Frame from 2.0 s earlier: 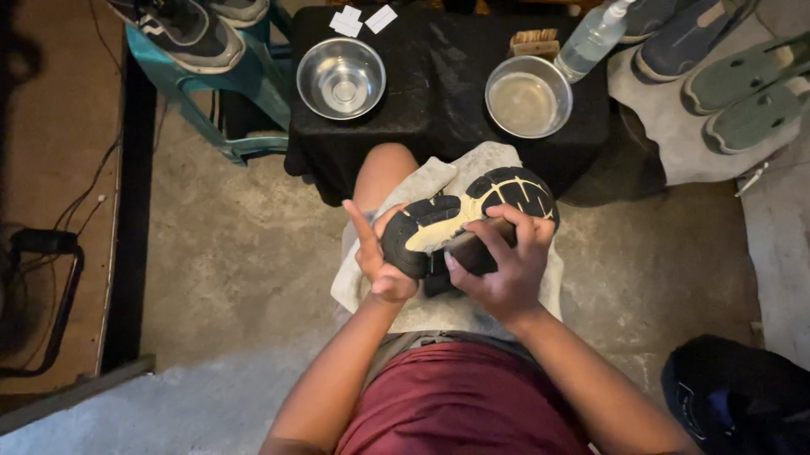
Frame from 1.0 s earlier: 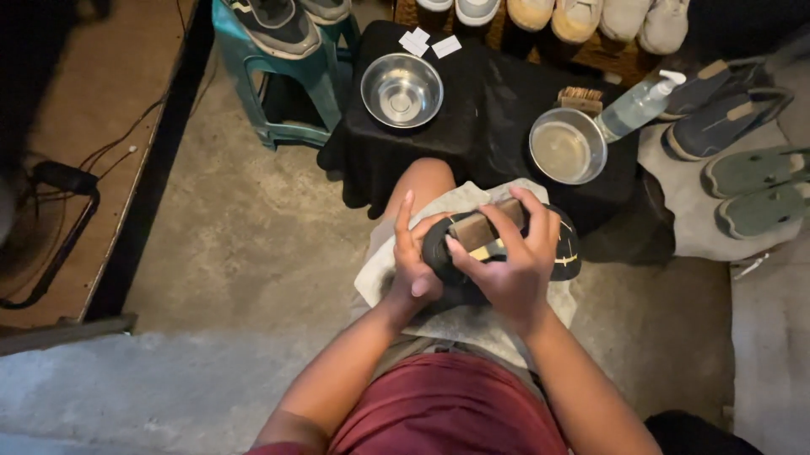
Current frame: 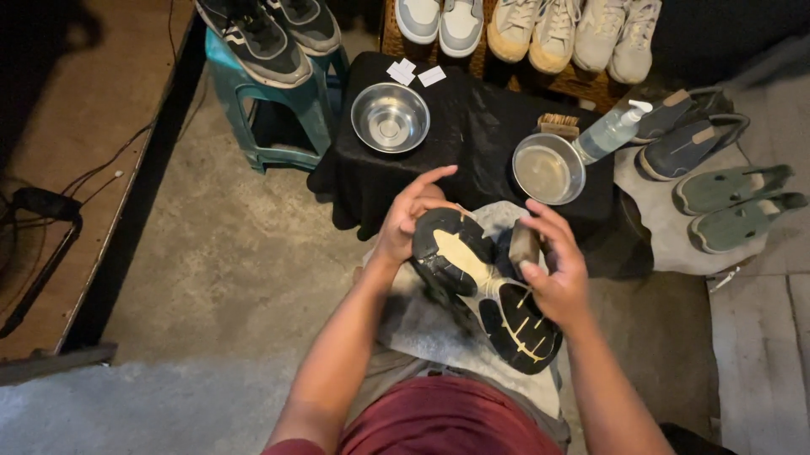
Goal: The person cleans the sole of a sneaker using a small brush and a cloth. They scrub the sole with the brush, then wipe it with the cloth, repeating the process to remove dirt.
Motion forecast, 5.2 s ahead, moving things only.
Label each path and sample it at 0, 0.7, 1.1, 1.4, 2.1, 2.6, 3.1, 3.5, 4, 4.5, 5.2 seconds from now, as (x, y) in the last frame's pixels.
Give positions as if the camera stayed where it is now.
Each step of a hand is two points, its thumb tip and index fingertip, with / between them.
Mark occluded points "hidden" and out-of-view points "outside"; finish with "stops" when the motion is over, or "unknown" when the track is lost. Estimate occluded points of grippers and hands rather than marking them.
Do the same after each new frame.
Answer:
sneaker with black and cream sole: (483, 288) (484, 279) (479, 264) (505, 278) (530, 289) (539, 295) (558, 303) (555, 310) (554, 291) (550, 292) (566, 310)
wooden brush with dark bristles: (523, 249) (512, 247) (515, 249) (550, 247) (574, 208) (544, 263) (558, 259) (567, 249) (587, 205) (584, 214) (600, 247)
left hand: (395, 231)/(452, 167) (406, 202)/(456, 201) (423, 256)/(478, 157) (441, 270)/(507, 156) (479, 286)/(516, 125) (457, 246)/(534, 120) (484, 235)/(564, 119) (493, 241)/(565, 123) (466, 236)/(548, 120) (482, 236)/(558, 123) (525, 260)/(590, 128)
right hand: (519, 268)/(523, 220) (489, 270)/(521, 224) (496, 296)/(536, 236) (522, 297)/(580, 236) (546, 221)/(572, 176) (506, 299)/(525, 246) (516, 300)/(540, 250) (523, 289)/(550, 234) (546, 236)/(571, 180) (556, 227)/(587, 178) (552, 273)/(590, 221)

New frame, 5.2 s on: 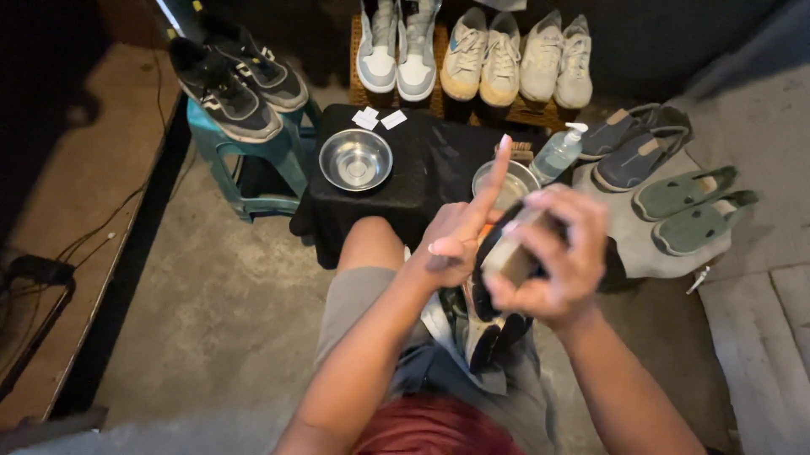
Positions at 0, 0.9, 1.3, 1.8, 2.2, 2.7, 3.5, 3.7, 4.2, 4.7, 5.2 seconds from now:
sneaker with black and cream sole: (494, 310) (488, 303) (483, 328) (489, 306) (488, 309) (492, 306) (499, 306) (500, 308) (490, 309) (498, 307) (507, 308)
wooden brush with dark bristles: (519, 249) (534, 251) (507, 240) (542, 248) (515, 275) (541, 256) (555, 264) (558, 278) (525, 281) (548, 266) (561, 278)
left hand: (441, 265)/(500, 148) (419, 283)/(472, 157) (437, 292)/(489, 155) (447, 296)/(491, 159) (412, 299)/(493, 160) (438, 306)/(510, 168) (440, 318)/(510, 178) (446, 320)/(508, 176) (442, 290)/(510, 171) (457, 305)/(525, 173) (450, 318)/(515, 177)
right hand: (481, 278)/(508, 227) (511, 245)/(535, 230) (469, 234)/(503, 217) (516, 237)/(541, 223) (466, 292)/(492, 259) (512, 246)/(541, 227) (528, 260)/(554, 238) (534, 265)/(560, 249) (481, 318)/(499, 270) (497, 309)/(520, 257) (538, 268)/(561, 253)

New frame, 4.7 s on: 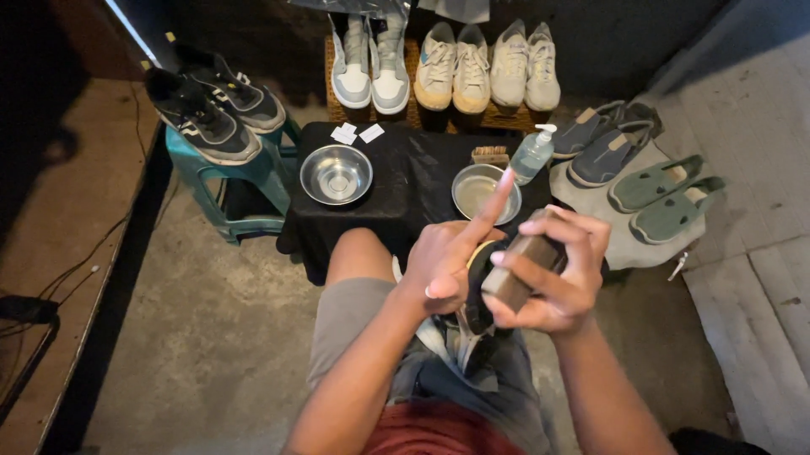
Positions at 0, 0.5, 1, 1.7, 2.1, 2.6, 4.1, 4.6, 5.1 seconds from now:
wooden brush with dark bristles: (523, 267) (539, 277) (500, 284) (541, 263) (544, 275) (501, 297) (494, 305) (528, 267) (541, 287)
left hand: (437, 310)/(494, 180) (430, 323)/(485, 183) (415, 295)/(486, 179) (439, 315)/(491, 184) (450, 325)/(496, 181) (417, 315)/(486, 179) (411, 289)/(501, 180) (439, 286)/(506, 184) (443, 319)/(506, 190)
right hand: (478, 312)/(496, 260) (516, 269)/(537, 253) (459, 327)/(474, 279) (518, 260)/(539, 238) (519, 263)/(543, 246) (466, 348)/(473, 302) (457, 355)/(476, 300) (504, 263)/(526, 240) (524, 278)/(540, 262)

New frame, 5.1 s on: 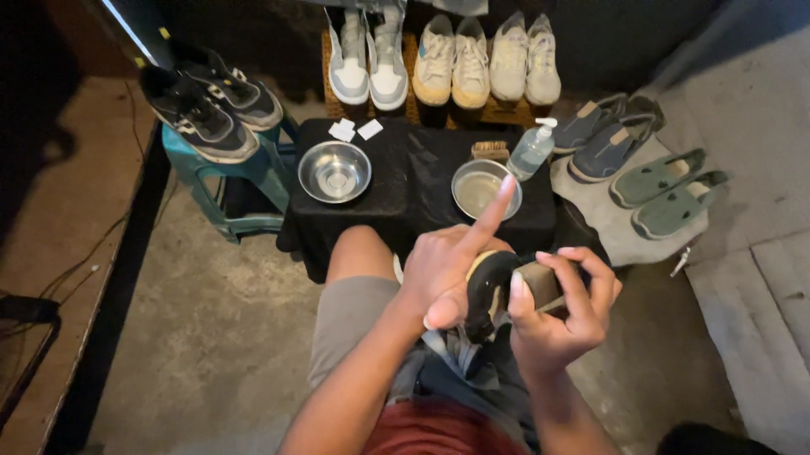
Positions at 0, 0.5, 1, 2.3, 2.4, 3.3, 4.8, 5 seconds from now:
wooden brush with dark bristles: (540, 284) (528, 277) (529, 279) (551, 269) (540, 261) (544, 267) (543, 291) (536, 294)
left hand: (440, 319)/(504, 186) (437, 308)/(484, 181) (436, 344)/(496, 191) (444, 351)/(505, 191) (442, 337)/(493, 187) (422, 316)/(483, 180) (413, 317)/(481, 183) (408, 311)/(466, 177)
right hand: (523, 275)/(540, 259) (508, 275)/(529, 255) (495, 276)/(527, 247) (526, 257)/(546, 237) (507, 262)/(530, 234) (523, 272)/(534, 244) (520, 302)/(534, 277) (520, 296)/(532, 275)

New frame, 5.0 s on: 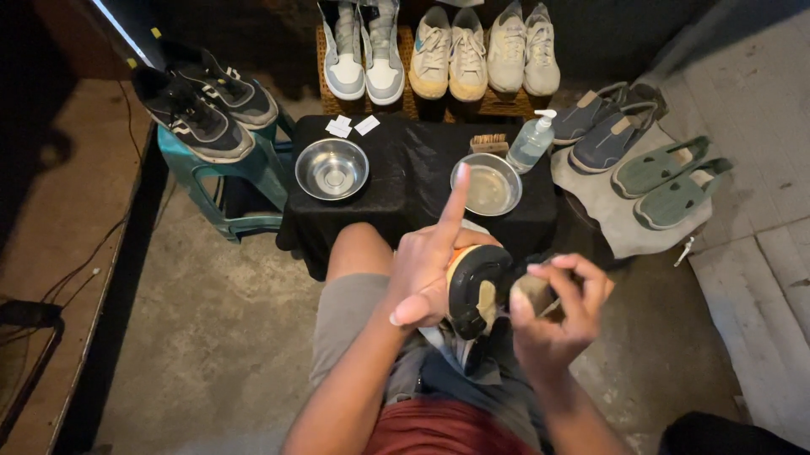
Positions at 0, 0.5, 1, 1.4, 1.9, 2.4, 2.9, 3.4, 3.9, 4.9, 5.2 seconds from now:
sneaker with black and cream sole: (478, 298) (461, 289) (458, 288) (448, 284) (454, 276) (460, 285) (458, 278) (458, 289) stops
wooden brush with dark bristles: (535, 289) (481, 304) (495, 268) (491, 320) (478, 279) (499, 285) (483, 293) (499, 273) (499, 290) (502, 276) (499, 282)
left hand: (403, 311)/(462, 172) (385, 303)/(453, 170) (386, 290)/(451, 164) (344, 278)/(403, 160) (385, 298)/(430, 162) (391, 312)/(433, 168) (395, 303)/(434, 165) (383, 299)/(428, 169) (393, 296)/(426, 165) (400, 304)/(432, 171) (406, 304)/(452, 175)
right hand: (520, 292)/(531, 270) (444, 356)/(452, 308) (453, 304)/(463, 261) (461, 352)/(473, 319) (431, 310)/(459, 268) (465, 296)/(491, 273) (449, 294)/(470, 273) (469, 271)/(489, 254) (467, 293)/(491, 270) (477, 279)/(495, 257) (464, 302)/(481, 272)

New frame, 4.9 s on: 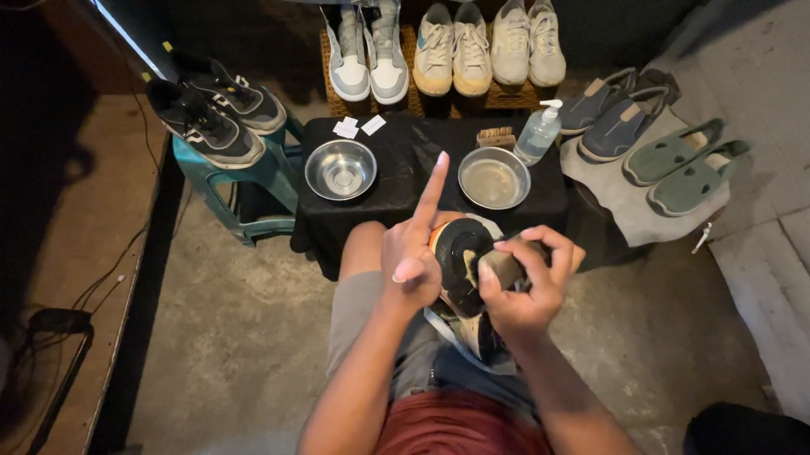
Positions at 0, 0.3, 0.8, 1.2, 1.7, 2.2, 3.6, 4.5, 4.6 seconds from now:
sneaker with black and cream sole: (464, 278) (463, 277) (463, 275) (463, 269) (458, 273) (458, 278) (389, 288) (402, 294) (403, 294)
wooden brush with dark bristles: (506, 264) (502, 270) (500, 264) (483, 289) (490, 256) (494, 243) (410, 256) (418, 251) (403, 237)
left hand: (403, 295)/(432, 163) (409, 294)/(451, 166) (422, 253)/(487, 196) (420, 246)/(484, 194) (413, 250)/(476, 188) (390, 258)/(452, 182) (300, 248)/(347, 191) (326, 240)/(369, 184) (331, 236)/(368, 182)
right hand: (481, 269)/(498, 246) (469, 291)/(485, 261) (474, 284)/(488, 242) (447, 342)/(468, 257) (462, 274)/(492, 208) (472, 248)/(508, 186) (383, 277)/(406, 218) (404, 272)/(393, 246) (391, 256)/(381, 232)

